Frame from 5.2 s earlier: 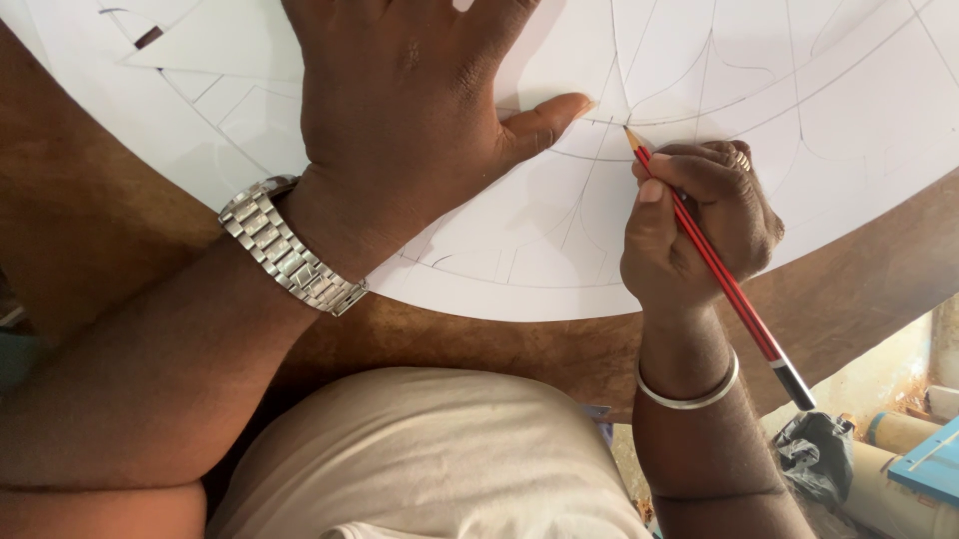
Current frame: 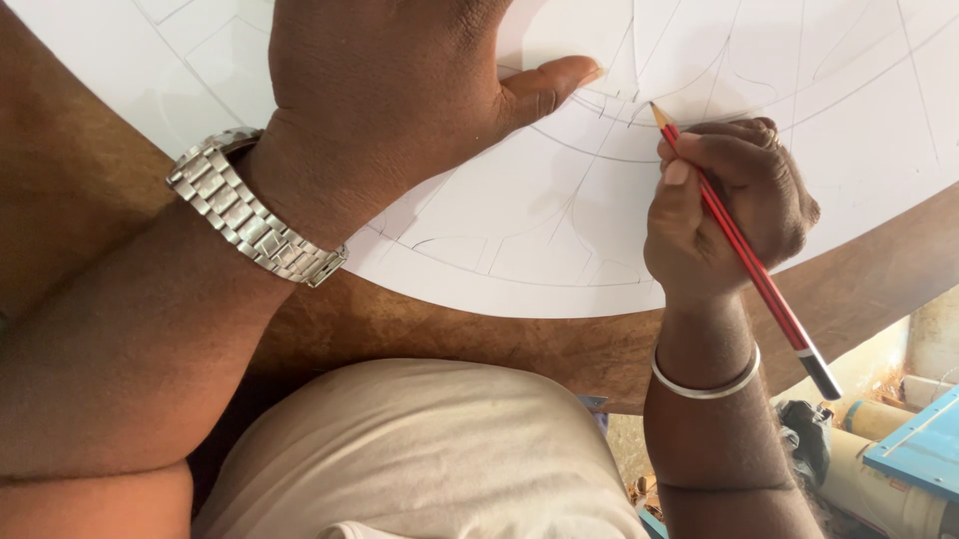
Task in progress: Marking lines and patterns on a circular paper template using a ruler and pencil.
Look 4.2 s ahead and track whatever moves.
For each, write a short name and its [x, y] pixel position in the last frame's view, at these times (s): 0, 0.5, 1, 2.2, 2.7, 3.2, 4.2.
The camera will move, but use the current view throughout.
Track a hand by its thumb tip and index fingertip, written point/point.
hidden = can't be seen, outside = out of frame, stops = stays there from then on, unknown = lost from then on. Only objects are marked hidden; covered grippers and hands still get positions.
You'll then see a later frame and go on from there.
red pencil with black end: [745, 252] [744, 251] [746, 252] [758, 262] [741, 246] [723, 238] [577, 263]
large white circular paper sheet: [569, 127] [569, 127] [569, 127] [569, 127] [569, 127] [626, 43] outside
small white paper stencil: hidden hidden [579, 30] [585, 30] [565, 10] outside hidden
right hand: [679, 144]/[683, 147] [681, 143]/[690, 143] [683, 142]/[694, 143] [681, 165]/[692, 159] [735, 181]/[753, 148] [693, 191]/[778, 156] [553, 226]/[600, 189]

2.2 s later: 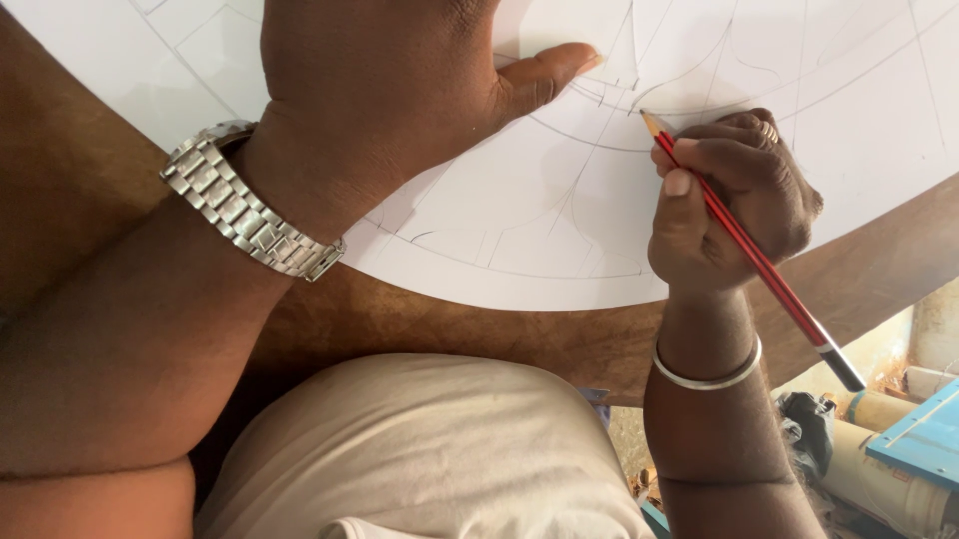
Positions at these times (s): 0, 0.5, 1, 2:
red pencil with black end: [752, 252] [736, 237] [718, 230] [573, 257]
large white circular paper sheet: [569, 120] [569, 120] [618, 34] outside
small white paper stencil: [577, 22] [556, 2] outside hidden
right hand: [675, 156]/[686, 150] [729, 171]/[747, 139] [688, 183]/[772, 147] [549, 220]/[594, 182]

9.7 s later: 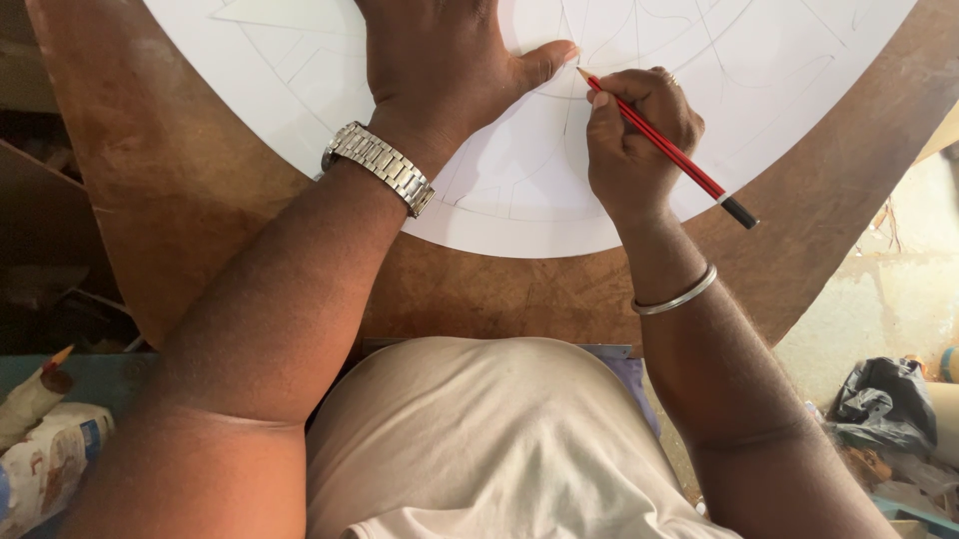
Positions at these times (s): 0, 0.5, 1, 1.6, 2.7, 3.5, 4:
left hand: [567, 57]/outside [564, 56]/outside [565, 52]/outside [565, 50]/outside [565, 31]/outside [562, 36]/[483, 3] [563, 36]/[483, 10]

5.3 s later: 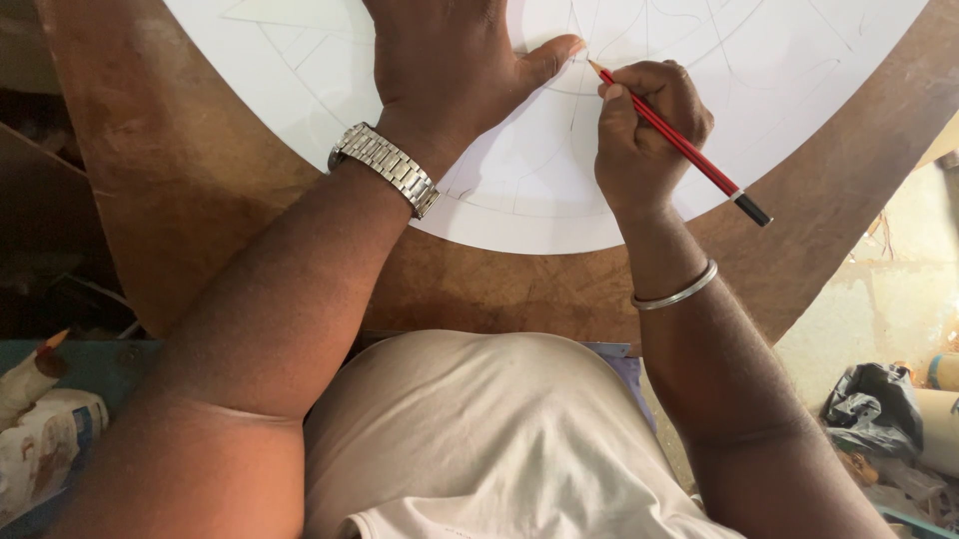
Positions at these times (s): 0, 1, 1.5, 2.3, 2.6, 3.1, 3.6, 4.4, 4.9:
red pencil with black end: [679, 142] [677, 143] [676, 140] [700, 148] [700, 152] [696, 152] [694, 137] stops
right hand: [619, 85]/[619, 86] [617, 87]/[616, 90] [616, 84]/[615, 87] [645, 96]/[639, 93] [639, 97]/[639, 93] [638, 97]/[636, 94] [632, 85]/[629, 83] stops

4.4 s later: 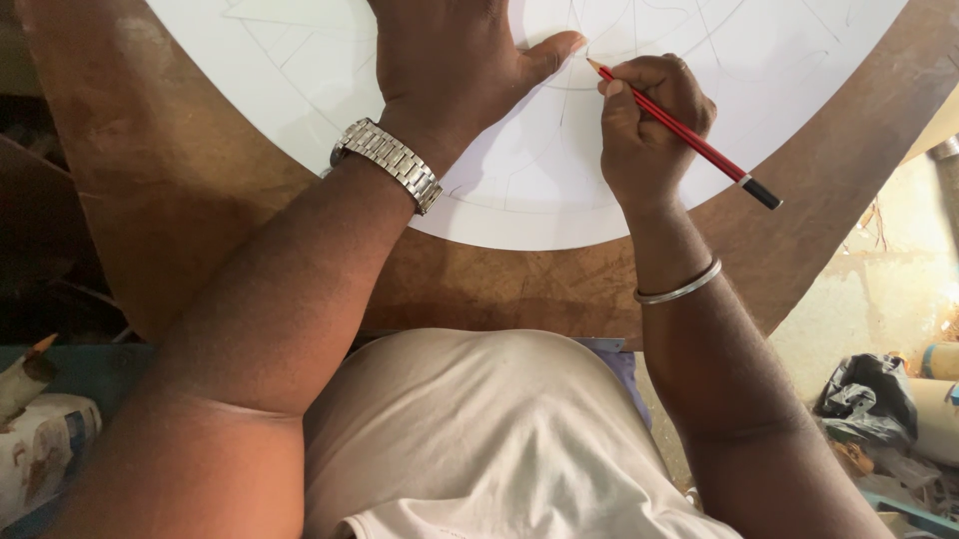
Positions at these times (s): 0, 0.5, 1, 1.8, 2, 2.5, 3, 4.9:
red pencil with black end: [683, 132] [682, 131] [681, 132] [684, 131] [682, 130] [683, 128] [679, 127] [728, 488]
right hand: [620, 78]/[620, 77] [622, 80]/[619, 76] [621, 79]/[619, 77] [626, 81]/[621, 76] [624, 77]/[621, 74] [621, 72]/[622, 73] [624, 65]/[625, 66] [817, 290]/[695, 233]

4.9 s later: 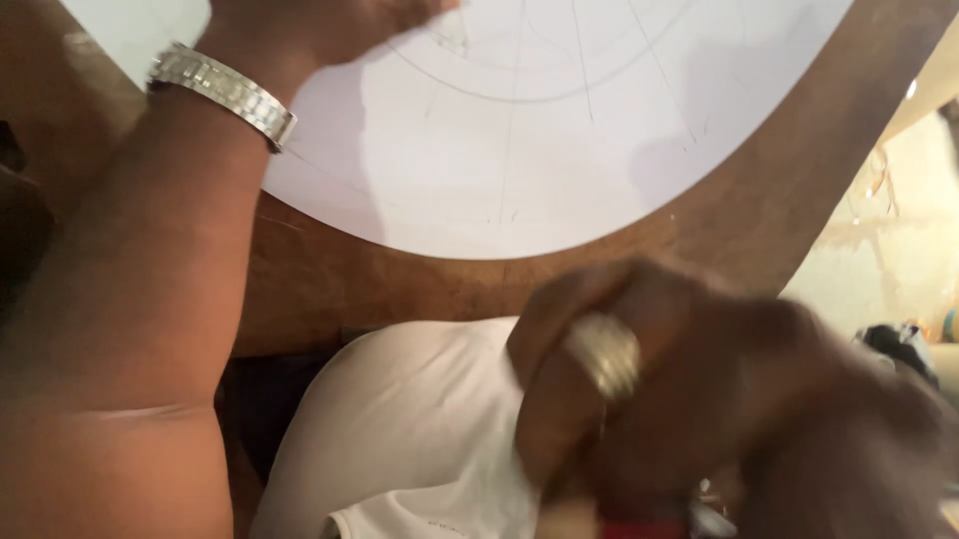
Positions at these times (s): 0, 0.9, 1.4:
red pencil with black end: [644, 530] [661, 220] [619, 205]
right hand: [735, 293]/[616, 231] [594, 189]/[620, 137] [576, 172]/[612, 132]

